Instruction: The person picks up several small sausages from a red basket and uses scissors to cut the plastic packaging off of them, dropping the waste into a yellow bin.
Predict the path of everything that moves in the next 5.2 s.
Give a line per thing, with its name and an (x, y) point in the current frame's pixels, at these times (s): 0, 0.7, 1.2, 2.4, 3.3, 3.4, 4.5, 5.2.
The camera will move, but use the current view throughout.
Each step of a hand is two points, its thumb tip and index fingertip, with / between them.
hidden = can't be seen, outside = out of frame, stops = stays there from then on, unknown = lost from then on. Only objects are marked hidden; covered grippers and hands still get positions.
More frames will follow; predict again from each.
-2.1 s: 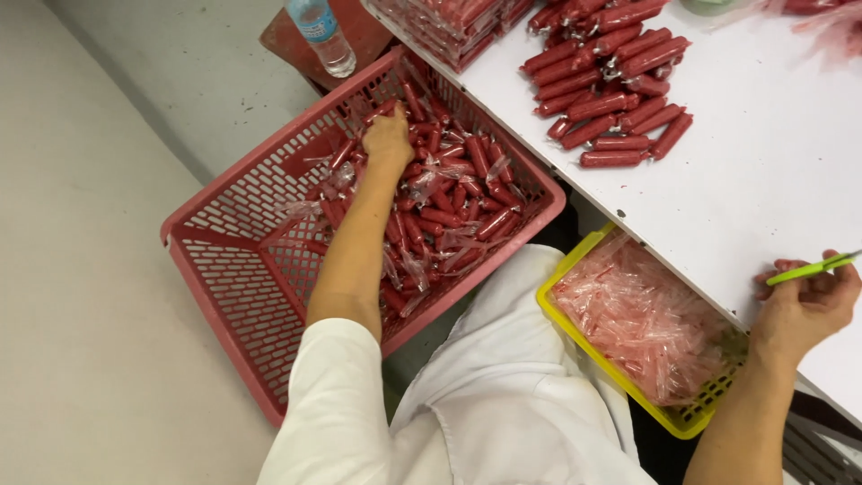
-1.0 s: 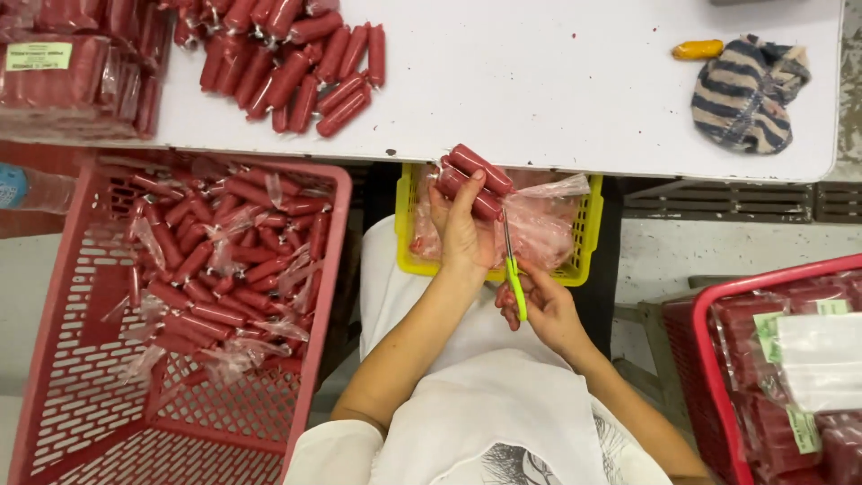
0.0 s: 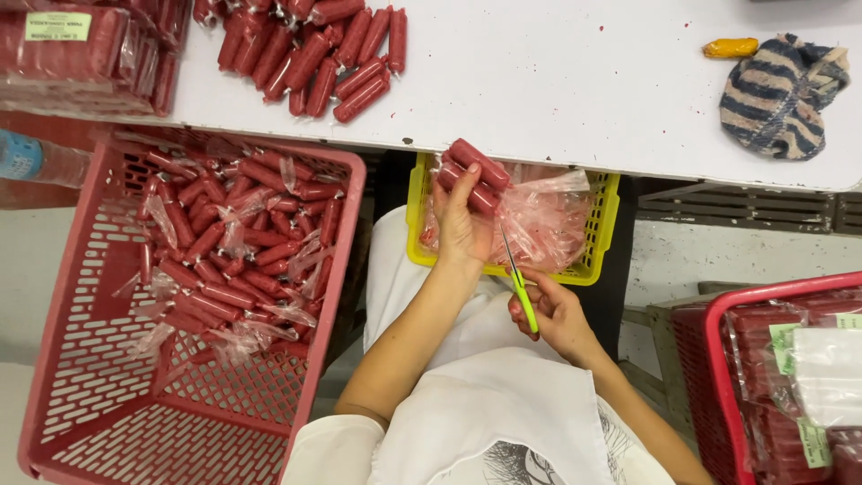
green-handled scissors: (516, 275) (517, 266) (522, 261) (530, 256) (504, 268) (504, 265) (486, 262) (495, 270)
bunch of red sausages: (474, 176) (486, 184) (488, 186) (485, 195) (202, 56) (197, 57) (204, 72) (204, 72)
left hand: (478, 165)/(455, 163) (489, 173)/(470, 166) (489, 175)/(473, 170) (503, 184)/(468, 173) (234, 60)/(165, 34) (244, 65)/(189, 40) (241, 335)/(252, 286) (209, 306)/(226, 284)
right hand: (511, 310)/(513, 269) (509, 299)/(517, 261) (513, 291)/(519, 254) (530, 280)/(522, 257) (505, 293)/(504, 276) (503, 291)/(503, 273) (491, 287)/(483, 264) (498, 295)/(493, 272)

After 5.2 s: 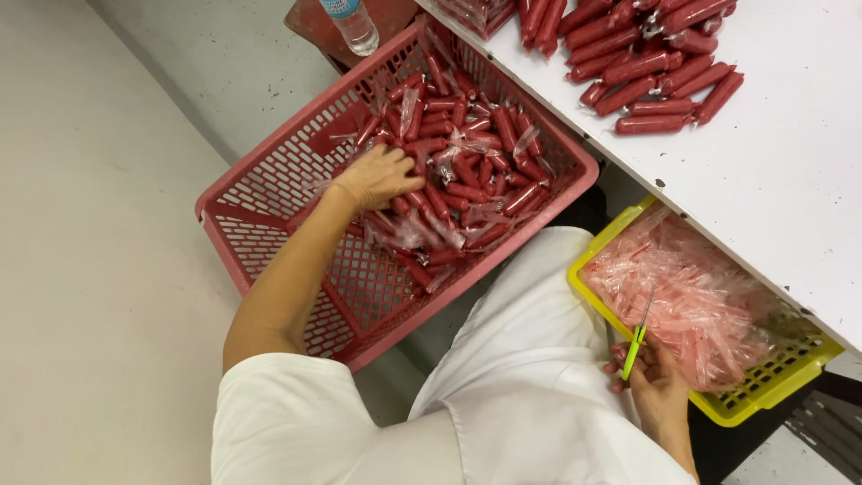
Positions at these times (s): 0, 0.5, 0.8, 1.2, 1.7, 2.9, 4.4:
green-handled scissors: (638, 333) (642, 327) (630, 320) (632, 263) (724, 351) (698, 371) (670, 369)
bunch of red sausages: (401, 186) (442, 108) (465, 118) (613, 212) (725, 251) (671, 284) (671, 305)
left hand: (392, 190)/(416, 183) (466, 123)/(439, 93) (468, 105)/(463, 103) (610, 198)/(633, 201) (727, 253)/(746, 248) (704, 284)/(702, 265) (671, 332)/(702, 310)
right hand: (626, 355)/(634, 333) (628, 346)/(640, 326) (617, 340)/(632, 313) (602, 289)/(649, 251) (688, 367)/(708, 338) (681, 390)/(712, 361) (652, 395)/(671, 363)

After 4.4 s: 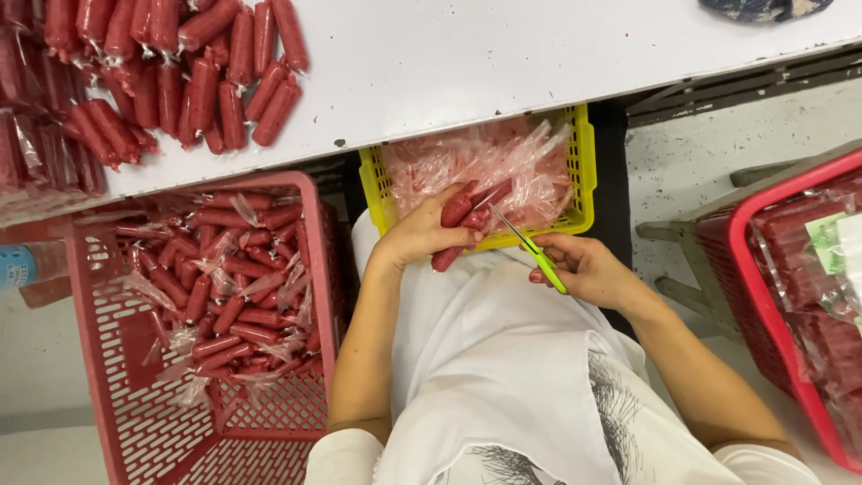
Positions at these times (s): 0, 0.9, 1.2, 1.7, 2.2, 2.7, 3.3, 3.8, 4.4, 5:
green-handled scissors: (529, 247) (530, 240) (536, 262) (529, 258) (521, 261) (520, 261) (538, 239) (530, 241) (527, 242) (522, 236)
bunch of red sausages: (463, 221) (462, 237) (445, 229) (450, 234) (445, 241) (438, 240) (442, 249) (432, 257) (413, 259) (416, 252)
left hand: (482, 243)/(487, 196) (478, 262)/(483, 213) (457, 245)/(461, 203) (461, 247)/(467, 206) (442, 237)/(465, 224) (440, 233)/(462, 220) (438, 247)/(467, 233) (431, 260)/(454, 244) (417, 262)/(439, 238) (422, 262)/(443, 234)
right hand: (538, 278)/(525, 241) (532, 271)/(524, 236) (549, 291)/(534, 258) (540, 287)/(524, 255) (534, 292)/(519, 259) (535, 288)/(516, 256) (540, 269)/(530, 233) (538, 275)/(527, 241) (535, 273)/(524, 241) (529, 265)/(518, 236)

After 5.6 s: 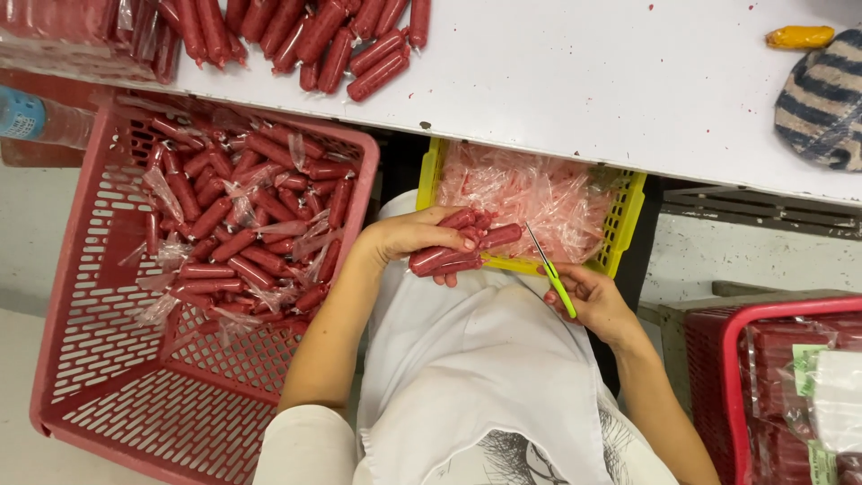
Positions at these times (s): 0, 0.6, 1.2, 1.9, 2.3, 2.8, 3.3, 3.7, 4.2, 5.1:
green-handled scissors: (550, 268) (547, 269) (535, 270) (562, 166) (527, 72) (528, 81) (534, 87) (533, 89) (535, 92) (541, 264)
bunch of red sausages: (457, 244) (453, 242) (409, 11) (394, 34) stops
bunch of red sausages: hidden hidden hidden hidden hidden (217, 191) (243, 245) (245, 241) (272, 277) (341, 189)
left hand: (473, 251)/(490, 236) (471, 252)/(484, 239) (424, 54)/outside (247, 150)/(220, 122) (201, 246)/(198, 214) (220, 202)/(208, 178) (246, 267)/(234, 237) (241, 259)/(240, 237) (253, 282)/(265, 254) (375, 183)/(349, 183)
right hand: (549, 299)/(546, 268) (545, 299)/(542, 269) (535, 298)/(541, 271) (538, 189)/(549, 171) (506, 105)/(523, 83) (505, 108)/(523, 93) (510, 108)/(529, 92) (516, 114)/(527, 95) (513, 113)/(528, 95) (533, 292)/(544, 255)

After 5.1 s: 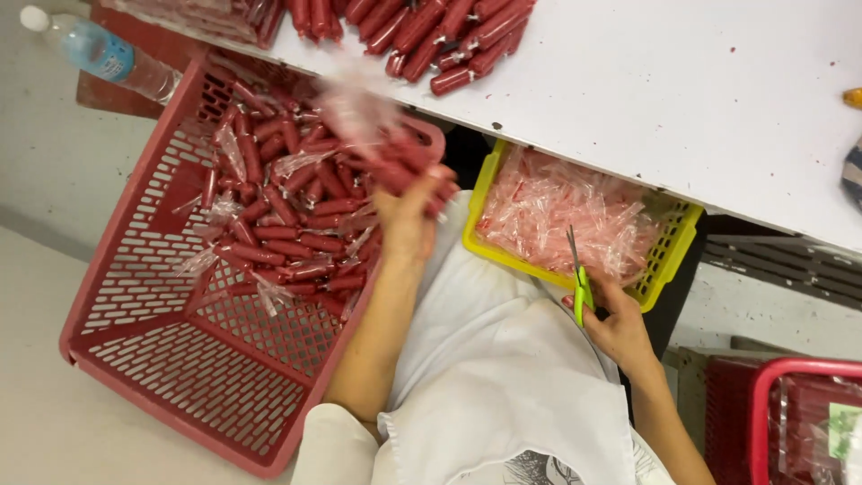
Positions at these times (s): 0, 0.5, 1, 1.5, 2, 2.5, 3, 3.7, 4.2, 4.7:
green-handled scissors: (580, 276) (604, 294) (595, 291) (594, 295) (592, 295) (593, 292) (594, 300) (592, 292) (592, 288) (604, 276)
bunch of red sausages: (408, 168) (564, 247) (560, 252) (556, 249) (560, 257) (559, 258) (555, 254) (563, 258) (552, 257) (400, 52)
left hand: (442, 167)/(416, 165) (582, 275)/(574, 227) (575, 280)/(573, 234) (573, 278)/(572, 242) (572, 289)/(571, 255) (565, 292)/(569, 255) (559, 286)/(566, 247) (571, 293)/(579, 250) (556, 291)/(567, 249) (444, 82)/(400, 27)
right hand: (568, 302)/(584, 268) (594, 322)/(605, 284) (590, 319)/(599, 281) (585, 325)/(594, 287) (588, 325)/(593, 292) (582, 317)/(590, 284) (591, 329)/(596, 295) (587, 317)/(589, 284) (583, 314)/(588, 283) (597, 304)/(603, 281)

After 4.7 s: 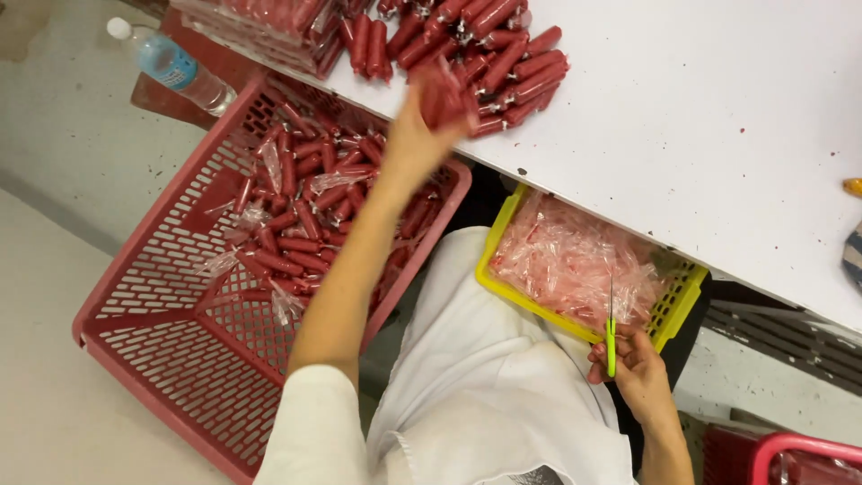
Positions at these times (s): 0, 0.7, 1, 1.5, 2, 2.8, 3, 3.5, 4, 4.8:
green-handled scissors: (610, 326) (614, 320) (584, 294) (654, 140) (649, 143) (646, 142) (647, 141) (649, 142) (649, 147) (614, 351)
bunch of red sausages: hidden hidden hidden (365, 184) (261, 196) (267, 165) (272, 159) (295, 173) (372, 183) (587, 285)
left hand: (482, 127)/(448, 76) (336, 100)/(333, 78) (331, 184)/(343, 170) (383, 188)/(381, 184) (270, 223)/(271, 204) (303, 174)/(239, 156) (302, 177)/(245, 149) (325, 200)/(287, 141) (379, 199)/(356, 161) (583, 300)/(620, 230)
right hand: (601, 352)/(608, 331) (604, 346)/(602, 335) (584, 319)/(587, 296) (630, 159)/(645, 149) (626, 157)/(637, 152) (623, 152)/(639, 150) (624, 158)/(643, 150) (626, 160)/(640, 152) (622, 170)/(640, 148) (598, 380)/(609, 342)

